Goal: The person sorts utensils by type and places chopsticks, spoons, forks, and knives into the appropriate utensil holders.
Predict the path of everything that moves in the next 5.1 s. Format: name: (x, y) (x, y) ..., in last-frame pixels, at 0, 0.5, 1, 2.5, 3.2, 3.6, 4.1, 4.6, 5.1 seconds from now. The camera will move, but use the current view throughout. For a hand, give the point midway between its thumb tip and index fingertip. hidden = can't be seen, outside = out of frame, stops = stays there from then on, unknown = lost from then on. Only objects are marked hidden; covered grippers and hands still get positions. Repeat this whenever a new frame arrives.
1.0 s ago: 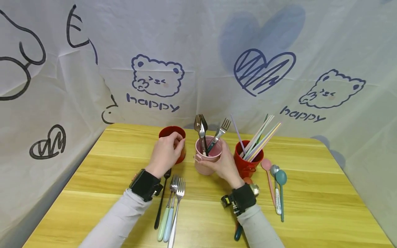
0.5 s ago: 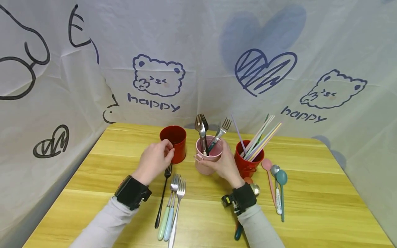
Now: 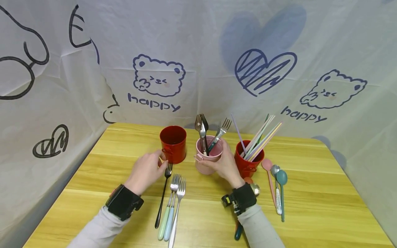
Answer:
black fork: (164, 194) (164, 194) (163, 193) (157, 192) (152, 182) (156, 170) (173, 142) (197, 122) (206, 127)
left hand: (166, 160) (163, 175) (165, 184) (163, 182) (155, 173) (160, 160) (175, 138) (197, 120) (206, 123)

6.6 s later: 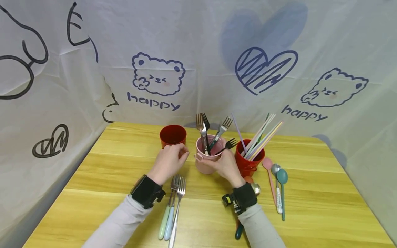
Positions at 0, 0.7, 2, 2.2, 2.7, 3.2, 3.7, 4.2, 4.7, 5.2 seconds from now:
fork with light green handle: (168, 206) (168, 206) (165, 205) (165, 205) (163, 201) (163, 191) (166, 178) (179, 152) (193, 128) (200, 131)
left hand: (187, 152) (174, 180) (170, 194) (170, 193) (167, 189) (168, 177) (171, 164) (181, 143) (192, 123) (200, 123)

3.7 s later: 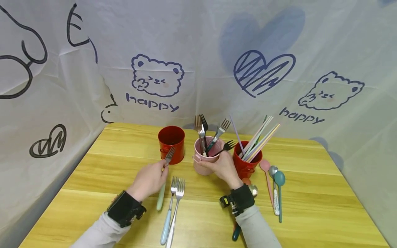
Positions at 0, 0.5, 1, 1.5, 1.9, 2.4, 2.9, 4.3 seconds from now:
fork with light green handle: (164, 179) (177, 153) (192, 129) (199, 133) (199, 142) stops
left hand: (169, 165) (179, 144) (191, 124) (198, 125) (194, 132) (182, 146) (175, 164) (175, 199)

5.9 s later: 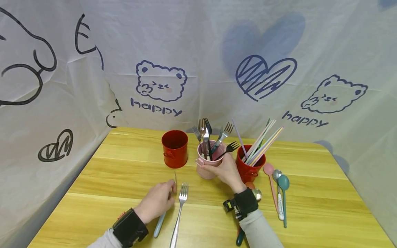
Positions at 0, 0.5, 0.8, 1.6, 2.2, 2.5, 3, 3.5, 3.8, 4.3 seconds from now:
fork with light blue handle: (167, 205) (172, 189) (179, 172) (195, 135) (199, 136) (203, 145) stops
left hand: (174, 192) (178, 179) (182, 166) (194, 129) (198, 131) (194, 139) (186, 155) (182, 170) (182, 181) (184, 197)

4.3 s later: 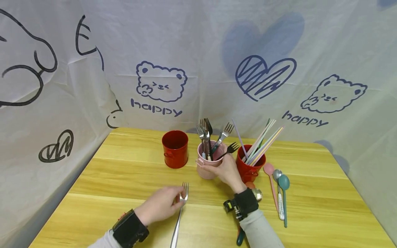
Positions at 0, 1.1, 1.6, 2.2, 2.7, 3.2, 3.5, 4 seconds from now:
all-silver fork: (179, 217) (179, 217) (178, 216) (178, 215) (179, 208) (183, 200) (184, 194) (187, 173)
left hand: (185, 197) (186, 210) (185, 207) (185, 205) (184, 198) (185, 190) (187, 184) (188, 168)

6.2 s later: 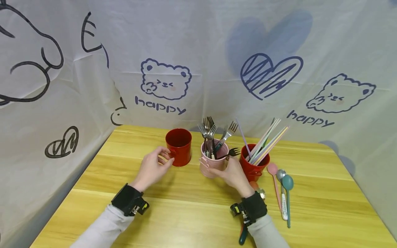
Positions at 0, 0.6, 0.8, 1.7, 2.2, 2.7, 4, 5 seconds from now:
empty red metal bucket: (179, 147) (179, 147) (179, 147) (179, 153) (179, 157) (179, 158) stops
gold spoon with dark green handle: (251, 218) (251, 218) (251, 218) (251, 218) (250, 216) (251, 217) (259, 215) (258, 191)
left hand: (173, 155) (171, 140) (176, 137) (181, 144) (182, 149) stops
right hand: (213, 157) (233, 179) (240, 185) (245, 202) (245, 202) (246, 204) (254, 206) (252, 184)

